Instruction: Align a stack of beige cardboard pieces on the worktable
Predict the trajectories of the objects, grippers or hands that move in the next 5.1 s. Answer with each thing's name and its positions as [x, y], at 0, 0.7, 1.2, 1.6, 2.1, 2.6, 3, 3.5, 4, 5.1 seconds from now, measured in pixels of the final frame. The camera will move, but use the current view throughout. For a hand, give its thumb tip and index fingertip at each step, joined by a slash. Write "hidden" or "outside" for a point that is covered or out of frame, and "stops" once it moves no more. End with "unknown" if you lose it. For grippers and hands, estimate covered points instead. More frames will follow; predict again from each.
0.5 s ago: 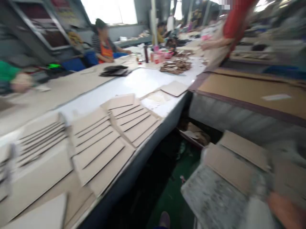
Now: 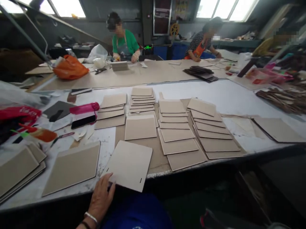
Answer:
pale beige slotted panel: [128, 165] [120, 160] [129, 144] [130, 160] [131, 160] stops
plain beige cardboard sheet: hidden [138, 160] [124, 162] [125, 161] [127, 162] [128, 162] stops
left hand: [113, 183]/[112, 174] [106, 177]/[109, 169] [101, 168]/[102, 173] [102, 165]/[102, 170] [104, 168]/[104, 171] [105, 168]/[105, 172] [106, 168]/[105, 172] [107, 168]/[105, 172] [107, 168]/[105, 172] [107, 169]/[107, 171]

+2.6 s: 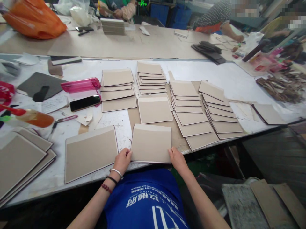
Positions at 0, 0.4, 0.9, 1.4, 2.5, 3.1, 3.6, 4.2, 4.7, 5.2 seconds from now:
left hand: [131, 152]/[131, 155] [130, 152]/[130, 155] [131, 152]/[130, 155] [131, 152]/[131, 155] [131, 153]/[131, 155] [131, 154]/[134, 148] [129, 154]/[134, 148] [136, 157]/[135, 147] [135, 157]/[137, 149] [136, 157]/[140, 149]

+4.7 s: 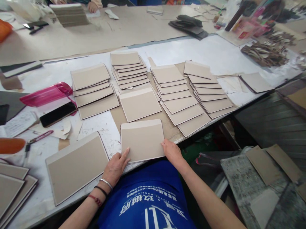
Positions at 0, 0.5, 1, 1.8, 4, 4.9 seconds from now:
left hand: [128, 159]/[128, 149] [128, 158]/[131, 149] [128, 159]/[135, 152] [131, 160]/[135, 152] [138, 140]/[138, 130] [115, 145]/[113, 143]
right hand: [163, 144]/[163, 145] [163, 144]/[164, 145] [163, 144]/[164, 145] [164, 143]/[167, 146] [150, 138]/[150, 129] [159, 129]/[158, 129]

